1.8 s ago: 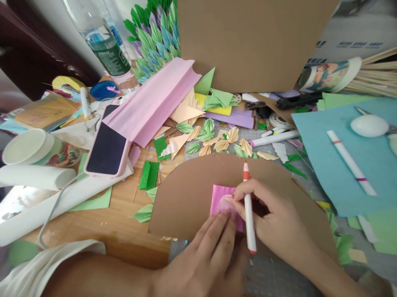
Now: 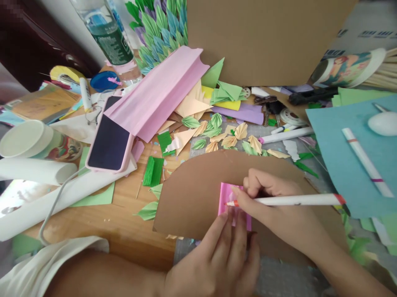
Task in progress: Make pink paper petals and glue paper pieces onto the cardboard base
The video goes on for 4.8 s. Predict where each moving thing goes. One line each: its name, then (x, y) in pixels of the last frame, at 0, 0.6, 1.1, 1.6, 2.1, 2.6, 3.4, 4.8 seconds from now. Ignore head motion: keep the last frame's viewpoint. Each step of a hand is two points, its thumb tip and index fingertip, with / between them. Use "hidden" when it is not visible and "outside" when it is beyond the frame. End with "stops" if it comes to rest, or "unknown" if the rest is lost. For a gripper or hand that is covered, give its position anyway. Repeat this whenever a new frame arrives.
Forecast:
white marker with red bands: (287, 200) (293, 197) (300, 197) (306, 212) (313, 228) (324, 240) (312, 269) (281, 281)
pale pink petal template: (234, 201) (235, 203) (236, 201) (235, 199) (236, 194) (236, 194) (240, 203) (242, 209)
left hand: (246, 260)/(252, 235) (245, 259)/(253, 235) (246, 260)/(253, 236) (245, 254)/(256, 230) (241, 242)/(254, 213) (247, 243)/(243, 220) (237, 233)/(250, 216) (234, 220)/(249, 208)
right hand: (237, 190)/(262, 202) (241, 182)/(267, 197) (245, 177)/(272, 195) unknown

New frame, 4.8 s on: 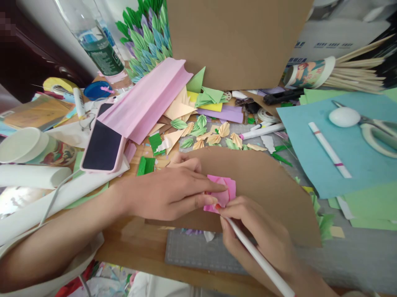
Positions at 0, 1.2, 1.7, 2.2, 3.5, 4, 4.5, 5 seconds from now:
white marker with red bands: (253, 251) (255, 221) (253, 220) (263, 213) (239, 235) (241, 234) (255, 228) (312, 201)
folded bright pink paper square: (220, 194) (220, 201) (221, 202) (220, 196) (200, 178) (200, 179) (200, 179) (226, 217)
pale pink petal template: (221, 195) (218, 201) (217, 197) hidden (236, 167) stops
left hand: (213, 203)/(229, 194) (210, 198)/(226, 198) (222, 200)/(199, 189) (220, 202)/(197, 185) (205, 171)/(212, 168) (205, 171)/(214, 167) (204, 174)/(214, 170) (234, 223)/(221, 220)
right hand: (228, 217)/(221, 221) (230, 212)/(224, 205) (230, 214)/(222, 209) (238, 199)/(240, 205) (228, 229)/(231, 237) (228, 220)/(226, 226) (236, 213)/(235, 216) (284, 179)/(281, 176)

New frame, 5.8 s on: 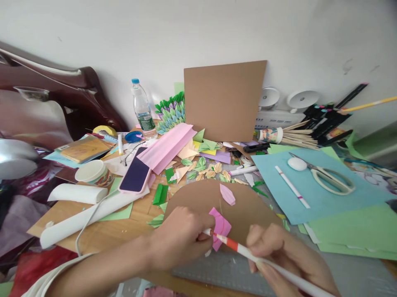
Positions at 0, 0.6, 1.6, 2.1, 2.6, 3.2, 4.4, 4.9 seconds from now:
white marker with red bands: (276, 268) (233, 270) (272, 214) (264, 212) (261, 207) stops
long light pink crepe paper sheet: (167, 148) (167, 148) (209, 104) (206, 149) stops
smartphone in pink case: (136, 172) (136, 172) (136, 172) (144, 163) (144, 163) (139, 169) stops
small white marker cap: (207, 233) hidden (245, 180) (239, 182) stops
left hand: (205, 237)/(203, 247) (201, 256)/(200, 262) (174, 123)/(177, 122) (151, 164)/(140, 152) (153, 162)/(140, 152) (118, 157)/(129, 154) (118, 174)/(128, 164) (126, 183)/(137, 178)
right hand: (253, 251)/(256, 262) (229, 270)/(223, 280) (257, 205)/(259, 198) (251, 206)/(252, 199) (250, 201)/(251, 197) stops

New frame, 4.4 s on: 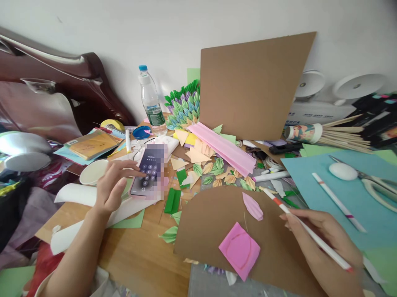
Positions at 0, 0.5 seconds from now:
left hand: (125, 179)/(136, 166) (134, 189)/(146, 182)

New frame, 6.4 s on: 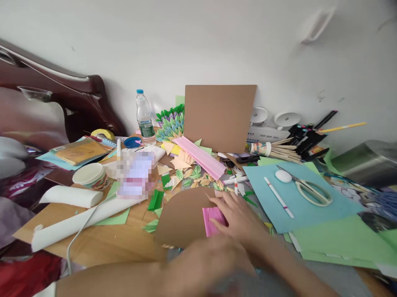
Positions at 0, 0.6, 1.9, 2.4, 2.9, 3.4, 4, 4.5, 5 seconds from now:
folded bright pink paper square: (214, 221) (210, 220) (210, 217) (209, 214) (213, 212) (211, 215) (202, 204) (199, 201) (203, 217)
scissors with white and green handles: (306, 188) (306, 188) (306, 188) (306, 188) (306, 188) (306, 188) (299, 181) (293, 195) (283, 217)
left hand: outside/(263, 296) (209, 219)/(204, 212) (210, 221)/(208, 228) (212, 219)/(212, 224) (212, 220)/(213, 220) (211, 218)/(209, 234) (207, 207)/(202, 220) (203, 205)/(198, 216) (202, 217)/(193, 230)
right hand: (215, 217)/(211, 205) (213, 212)/(215, 215) (239, 202)/(242, 222) (218, 219)/(219, 240) (222, 219)/(223, 221) (219, 219)/(223, 226) (300, 186)/(299, 187) unknown

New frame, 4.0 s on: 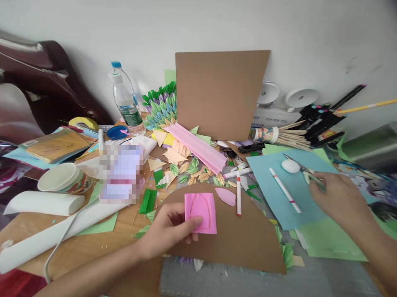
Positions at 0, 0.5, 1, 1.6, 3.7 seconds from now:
folded bright pink paper square: (200, 213) (197, 211) (202, 231) (205, 216) (200, 200)
scissors with white and green handles: (308, 173) (306, 192) (301, 228) (245, 219) hidden
left hand: (206, 219)/(201, 232) (202, 219)/(196, 228) (201, 235)/(190, 246) (206, 245)/(210, 242) (198, 207)/(184, 227)

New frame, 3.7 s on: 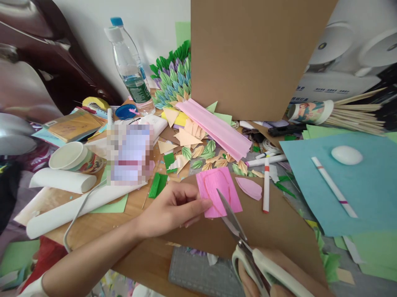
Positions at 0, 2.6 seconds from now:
folded bright pink paper square: (218, 192) (217, 202)
left hand: (216, 201)/(196, 223) (218, 216)/(211, 228)

